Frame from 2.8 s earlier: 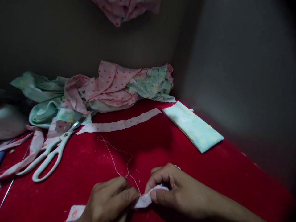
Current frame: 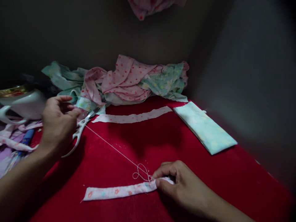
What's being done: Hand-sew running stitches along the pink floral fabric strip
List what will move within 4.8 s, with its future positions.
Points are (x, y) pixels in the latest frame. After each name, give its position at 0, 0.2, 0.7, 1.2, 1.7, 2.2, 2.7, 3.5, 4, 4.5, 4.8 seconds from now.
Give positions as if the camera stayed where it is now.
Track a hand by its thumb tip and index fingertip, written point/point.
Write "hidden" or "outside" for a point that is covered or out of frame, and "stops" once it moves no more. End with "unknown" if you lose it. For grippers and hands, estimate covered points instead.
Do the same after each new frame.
pink floral fabric strip: (136, 189) (136, 191) (138, 188) (138, 189) (137, 188) (135, 181) (127, 191) (139, 188) stops
sewing needle with white thread: (82, 122) (120, 148) (139, 154) (101, 120) (90, 114) (107, 155) (113, 149) (139, 185) (139, 186) (138, 183) (139, 183)
left hand: (89, 111)/(80, 99) (123, 138)/(124, 134) (139, 152)/(137, 160) (99, 117)/(98, 118) (88, 112)/(87, 113) (118, 148)/(116, 150) (112, 178)/(116, 179) (130, 185)/(138, 194) (130, 182)/(142, 193) (129, 182)/(137, 198) (131, 182)/(136, 197)
right hand: (159, 183)/(149, 187) (159, 183)/(150, 186) (159, 183)/(150, 186) (160, 184)/(150, 187) (158, 181)/(150, 184) (155, 174)/(149, 178) (144, 189)/(140, 198) (147, 189)/(146, 192) (144, 183)/(141, 187) (145, 183)/(143, 189) (145, 185)/(143, 190)

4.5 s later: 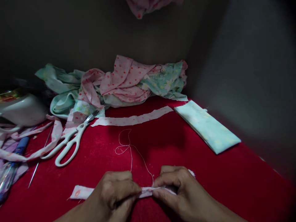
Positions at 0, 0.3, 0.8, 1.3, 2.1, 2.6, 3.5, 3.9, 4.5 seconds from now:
pink floral fabric strip: (145, 192) (145, 193) (145, 193) (146, 194) (146, 197) (148, 195) (137, 197) stops
sewing needle with white thread: (145, 190) (145, 190) (146, 189) (148, 190) (146, 191) (150, 181) (101, 127) (119, 155) (123, 139)
left hand: (135, 190)/(145, 207) (137, 189)/(144, 205) (138, 188)/(147, 205) (140, 188)/(145, 204) (141, 188)/(143, 204) (140, 191)/(155, 189) (95, 122)/(92, 119) (121, 142)/(121, 138) (126, 137)/(119, 145)
right hand: (151, 189)/(149, 195) (152, 191)/(149, 197) (151, 191)/(148, 195) (153, 189)/(150, 195) (157, 195)/(151, 200) (152, 192)/(149, 197) (162, 194)/(150, 197) stops

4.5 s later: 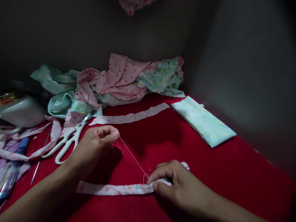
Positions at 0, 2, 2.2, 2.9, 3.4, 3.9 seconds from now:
pink floral fabric strip: (134, 189) (155, 184) (152, 185) (152, 185) (153, 187) (152, 191)
sewing needle with white thread: (118, 136) (147, 173) (149, 181) (152, 182) (154, 182) (154, 184)
left hand: (121, 134)/(115, 141) (143, 184)/(153, 186) (139, 184)/(149, 188) (137, 184)/(151, 185) (141, 184)/(153, 187) (145, 184)/(153, 196)
right hand: (157, 187)/(145, 192) (161, 185)/(157, 188) (161, 183)/(157, 188) (161, 182)/(158, 186) (162, 184)/(158, 187) (162, 187)/(156, 191)

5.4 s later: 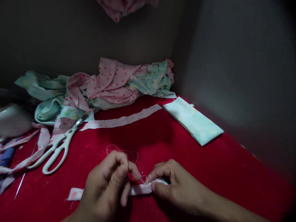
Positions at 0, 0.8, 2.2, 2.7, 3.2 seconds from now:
pink floral fabric strip: (138, 190) (130, 195) (130, 195) (122, 190) (109, 193)
sewing needle with white thread: (131, 171) (102, 153) (92, 135) (88, 153) (85, 174)
left hand: (129, 163)/(131, 176) (105, 140)/(105, 133) (95, 130)/(88, 141) unknown
right hand: (156, 188)/(147, 194) (159, 191)/(147, 193) (156, 186)/(147, 189) (160, 180)/(153, 180) (169, 153)/(167, 153)

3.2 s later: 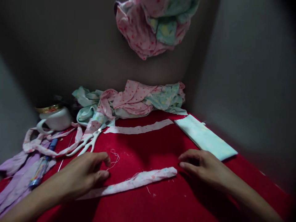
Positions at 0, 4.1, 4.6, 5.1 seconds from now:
pink floral fabric strip: (127, 185) (143, 179) stops
sewing needle with white thread: (110, 165) (128, 164) stops
right hand: (180, 163)/(177, 163) (157, 172)/(154, 175) (155, 175)/(151, 182) (154, 181)/(155, 188)

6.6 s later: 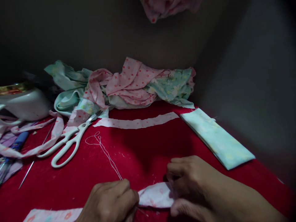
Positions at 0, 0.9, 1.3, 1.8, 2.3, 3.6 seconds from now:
left hand: (125, 193)/(132, 210) (131, 194)/(131, 211) (133, 196)/(133, 213) (131, 194)/(132, 209) (128, 197)/(132, 216) (136, 196)/(140, 205)
right hand: (168, 207)/(183, 208) (156, 200)/(154, 206) (148, 197)/(153, 205) (151, 197)/(153, 201) (151, 195)/(151, 197) (153, 197)/(150, 201)

